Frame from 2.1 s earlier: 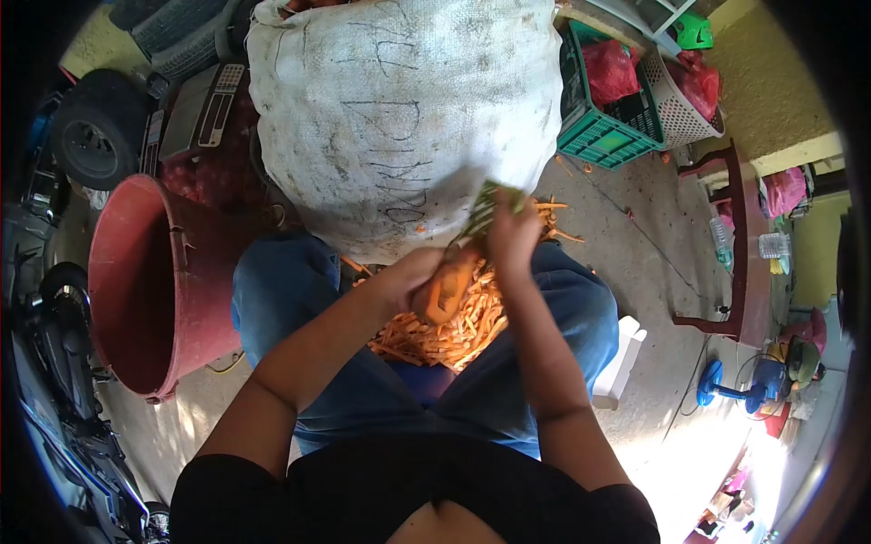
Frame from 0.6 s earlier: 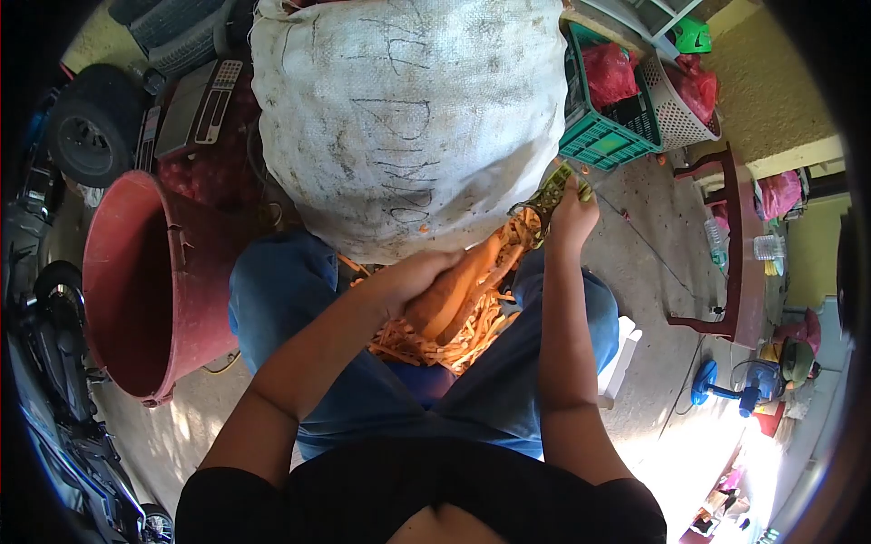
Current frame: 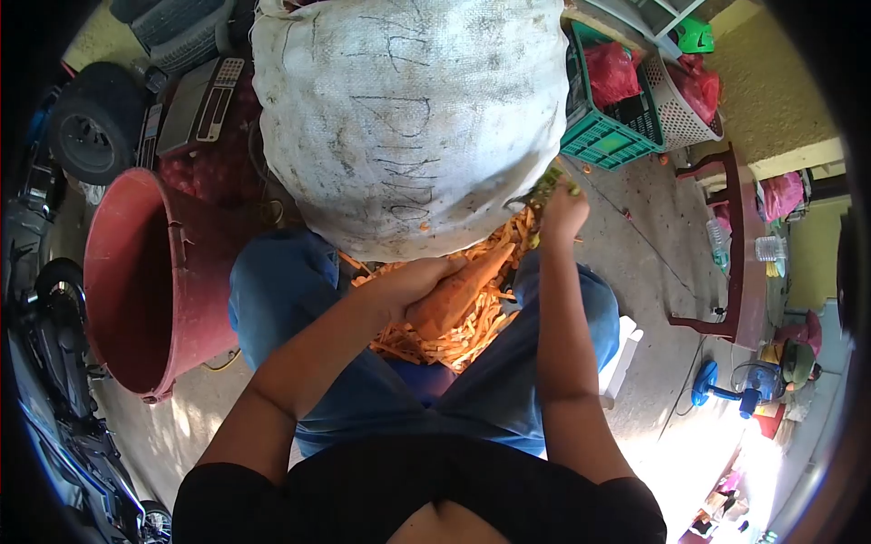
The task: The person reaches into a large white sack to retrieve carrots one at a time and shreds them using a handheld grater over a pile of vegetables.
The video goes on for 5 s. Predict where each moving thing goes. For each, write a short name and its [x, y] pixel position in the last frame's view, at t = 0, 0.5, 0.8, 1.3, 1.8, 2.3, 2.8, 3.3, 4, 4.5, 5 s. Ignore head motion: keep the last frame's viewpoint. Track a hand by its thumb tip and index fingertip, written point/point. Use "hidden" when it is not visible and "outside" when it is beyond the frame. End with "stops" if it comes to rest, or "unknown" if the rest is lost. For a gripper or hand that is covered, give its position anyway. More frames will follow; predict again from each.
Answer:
orange carrot: [457, 294] [447, 275] [450, 263] [460, 294] [440, 280] [461, 284] [439, 275] [455, 268] [451, 267] [447, 270] [467, 284]
green handheld grater-peeler: [542, 192] [469, 224] [537, 193] [539, 190] [452, 234] [537, 184] [452, 231] [497, 195] [462, 222] [457, 225] [559, 189]
small knife: hidden hidden hidden hidden hidden hidden [501, 201] hidden hidden hidden [603, 181]
left hand: [458, 255]/[472, 277] [452, 232]/[474, 247] [458, 234]/[481, 249] [466, 258]/[483, 277] [444, 228]/[466, 236] [461, 253]/[476, 279] [442, 226]/[463, 232] [453, 236]/[474, 258] [443, 226]/[465, 234] [451, 228]/[473, 237] [461, 246]/[476, 266]
right hand: [561, 176]/[557, 185] [485, 197]/[485, 200] [559, 172]/[549, 179] [560, 173]/[557, 184] [473, 201]/[473, 203] [560, 166]/[557, 175] [469, 199]/[468, 199] [523, 173]/[518, 184] [484, 191]/[484, 190] [476, 188]/[478, 191] [577, 172]/[566, 175]

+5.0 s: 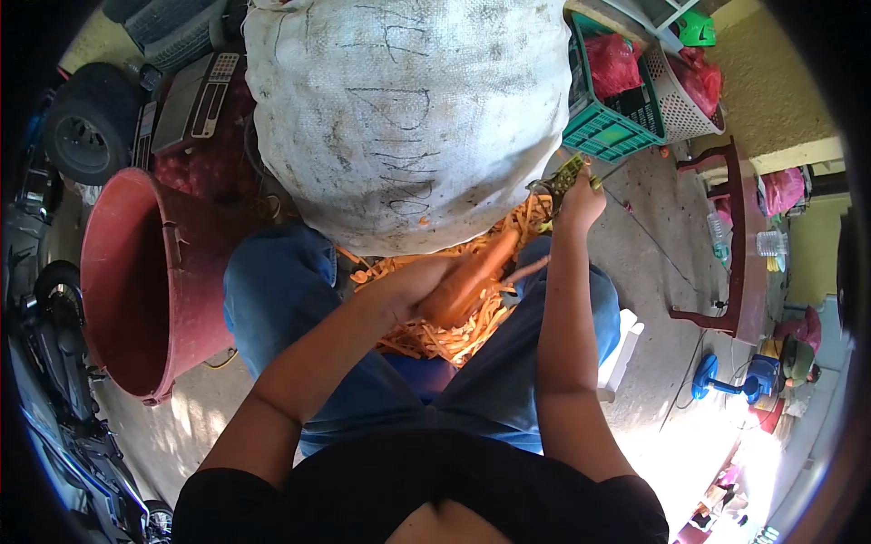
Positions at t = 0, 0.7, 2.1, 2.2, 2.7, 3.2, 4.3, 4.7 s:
orange carrot: [468, 280] [449, 265] [444, 268] [458, 271] [442, 264] [456, 260] [456, 225] [471, 253]
green handheld grater-peeler: [562, 182] [463, 220] [459, 222] [496, 195] [460, 222] [518, 200] [495, 253] [463, 285]
small knife: [607, 174] [511, 190] [503, 190] [504, 191] [509, 195] [582, 182] [488, 210] [481, 213]
left hand: [462, 242]/[478, 262] [452, 217]/[476, 227] [447, 222]/[470, 231] [458, 237]/[480, 255] [443, 217]/[466, 226] [453, 229]/[477, 248] [471, 243]/[458, 227] [482, 278]/[484, 237]
right hand: [580, 165]/[569, 168] [486, 184]/[482, 186] [479, 188]/[477, 193] [517, 171]/[515, 177] [482, 189]/[480, 192] [548, 168]/[534, 175] [491, 219]/[500, 217] [446, 251]/[439, 237]

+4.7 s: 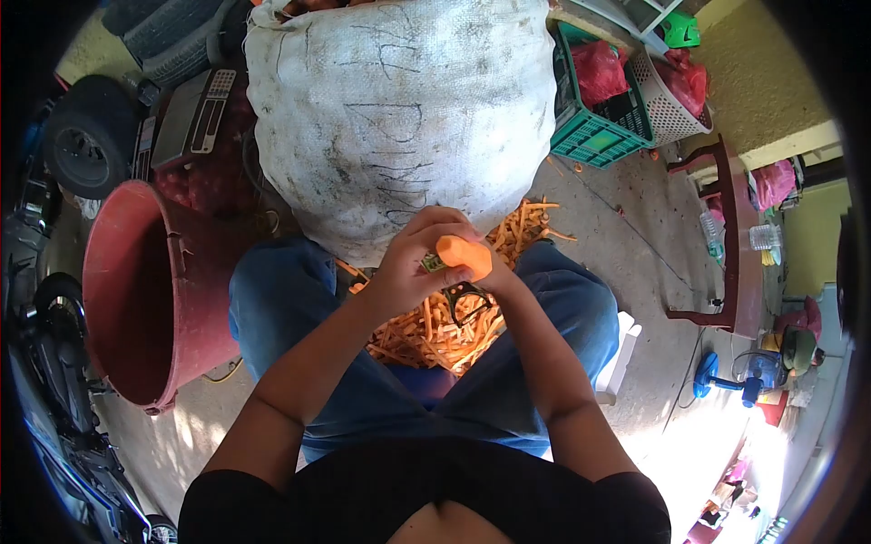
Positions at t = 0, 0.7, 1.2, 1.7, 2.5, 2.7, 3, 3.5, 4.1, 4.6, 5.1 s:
orange carrot: [464, 256] [425, 231] [443, 278] [331, 246] hidden hidden hidden hidden hidden hidden hidden
green handheld grater-peeler: [459, 290] [463, 276] [479, 299] [460, 300] [460, 295] [459, 290] [460, 287] [453, 275] [456, 289] [464, 286] [465, 286]
small knife: [474, 220] [462, 226] [479, 247] [438, 266] [433, 263] [432, 257] [431, 256] [425, 245] [428, 258] [438, 253] [440, 254]
large white woven sack: [401, 126] [401, 126] [401, 126] [401, 126] [401, 126] [404, 110] [401, 108] [399, 105] [410, 101] [404, 104] [404, 109]
left hand: [475, 278]/[476, 240] [426, 260]/[419, 223] [445, 309]/[454, 272] [331, 263]/[322, 228] [269, 12]/[267, 10] [296, 19]/[293, 17] [287, 27]/[277, 39] outside/[317, 3] outside [500, 46]/[506, 24] outside
right hand: [441, 258]/[435, 245] [463, 239]/[472, 239] [475, 250]/[484, 249] [450, 280]/[459, 273] [451, 276]/[456, 269] [452, 269]/[455, 262] [454, 269]/[455, 261] [445, 258]/[448, 249] [449, 270]/[452, 261] [458, 265]/[461, 259] [461, 268]/[461, 260]

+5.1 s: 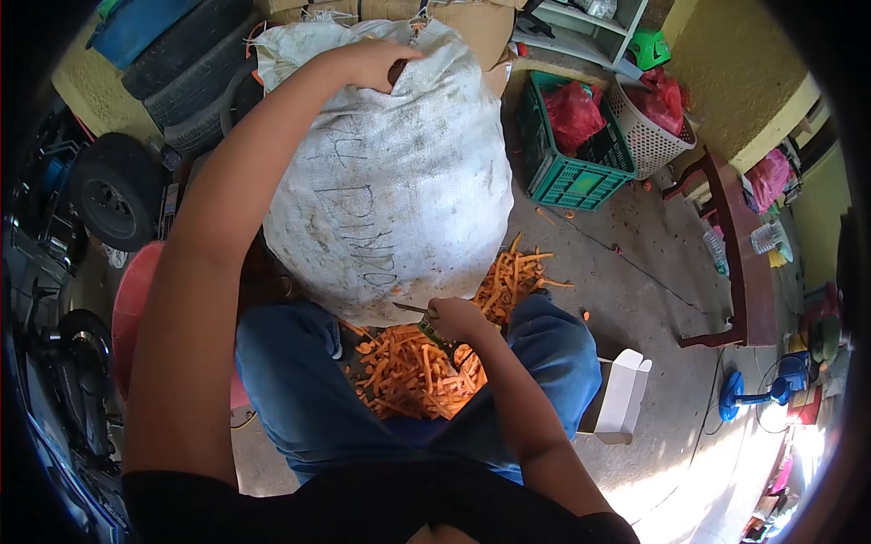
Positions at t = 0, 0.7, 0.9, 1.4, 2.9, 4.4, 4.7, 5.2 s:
orange carrot: [396, 72] [334, 255] [388, 332] [408, 360] [403, 367] [417, 374] [410, 354] [408, 358]
green handheld grater-peeler: [440, 336] [463, 324] [479, 312] [418, 352] [412, 340] [469, 298] [442, 318] [500, 289]
small knife: [415, 309] [487, 280] [510, 271] [457, 324] [451, 317] hidden [477, 298] [549, 270]
left hand: [377, 81]/[414, 44] [288, 250]/[337, 243] [370, 327]/[403, 324] [400, 343]/[418, 349] [397, 332]/[415, 337] [414, 356]/[430, 367] [401, 331]/[421, 340] [399, 341]/[422, 354]
right hand: [433, 320]/[436, 313] [450, 297]/[449, 295] [486, 280]/[477, 281] [428, 326]/[433, 324] [427, 314]/[430, 312] [495, 274]/[494, 277] [456, 294]/[454, 294] [529, 270]/[527, 276]

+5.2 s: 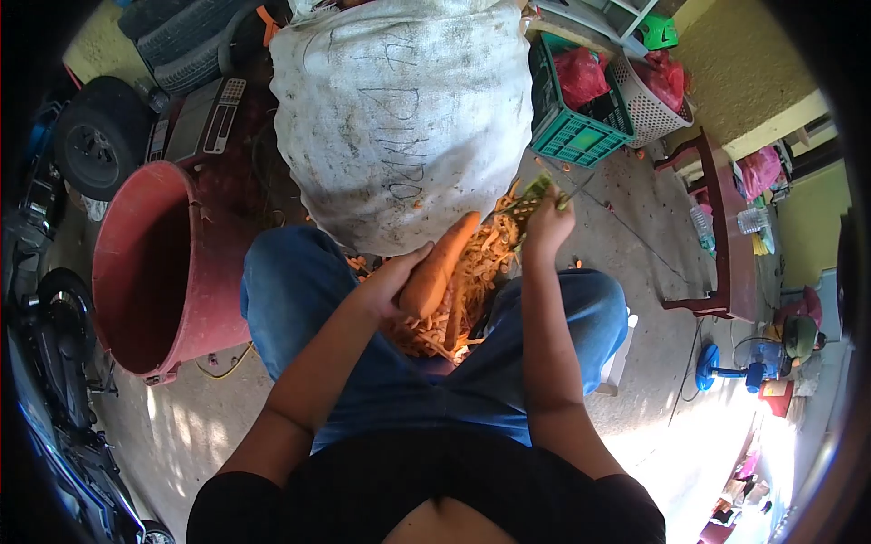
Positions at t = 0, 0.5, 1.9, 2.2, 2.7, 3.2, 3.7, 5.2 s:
orange carrot: [438, 267] [451, 290] [444, 277] [425, 289] [425, 281] [435, 271] [454, 300] [432, 265]
green handheld grater-peeler: [528, 205] [532, 198] [526, 200] [436, 247] [443, 244] [510, 205] [539, 202] [525, 202]
left hand: [431, 247]/[452, 263] [442, 262]/[459, 280] [435, 251]/[456, 268] [423, 248]/[443, 261] [423, 245]/[446, 259] [429, 247]/[455, 267] [449, 273]/[468, 297] [425, 245]/[442, 262]
right hand: [558, 189]/[553, 196] [553, 188]/[549, 192] [550, 184]/[542, 192] [452, 222]/[455, 219] [461, 215]/[463, 211] [533, 186]/[525, 193] [557, 185]/[553, 193] [552, 186]/[543, 192]

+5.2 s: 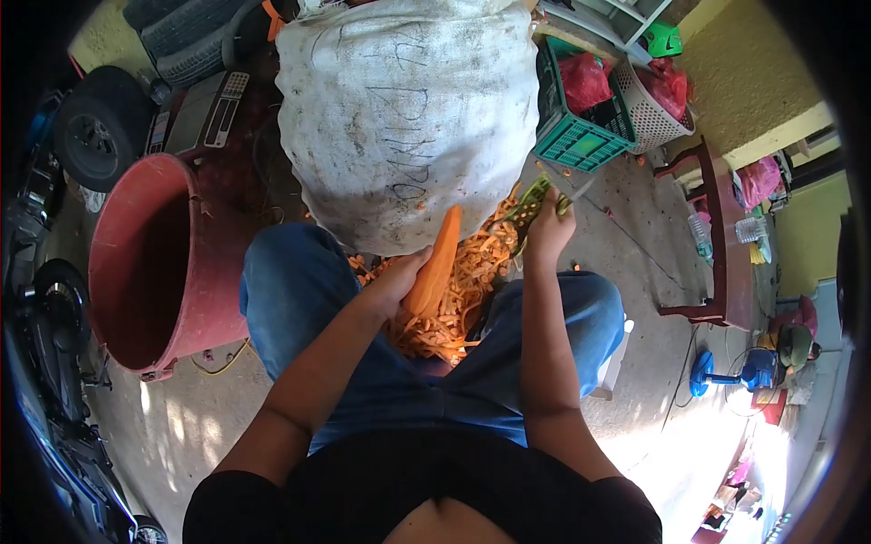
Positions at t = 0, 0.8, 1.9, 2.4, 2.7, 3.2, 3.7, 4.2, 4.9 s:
orange carrot: [434, 267] [429, 269] [435, 257] [426, 260] [443, 239] [429, 237] [434, 249] [295, 197] hidden
green handheld grater-peeler: [529, 207] [466, 239] [471, 270] [435, 301] [465, 272] [449, 270] [462, 281] [445, 295] [512, 210]
small knife: [577, 193] [508, 213] [468, 228] [478, 210] [483, 200] [441, 224] [459, 235] [484, 208] [519, 173]
left hand: [428, 247]/[444, 264] [435, 243]/[445, 255] [435, 269]/[428, 247] [448, 265]/[445, 246] [395, 228]/[397, 213] [433, 266]/[422, 238] [437, 273]/[434, 246] [295, 215]/[284, 193] [357, 9]/outside
right hand: [557, 191]/[547, 197] [485, 211]/[482, 214] [465, 235]/[475, 236] [414, 265]/[403, 251] [453, 225]/[442, 217] [449, 238]/[455, 231] [459, 245]/[467, 237] [436, 276]/[438, 268] [514, 182]/[518, 181]

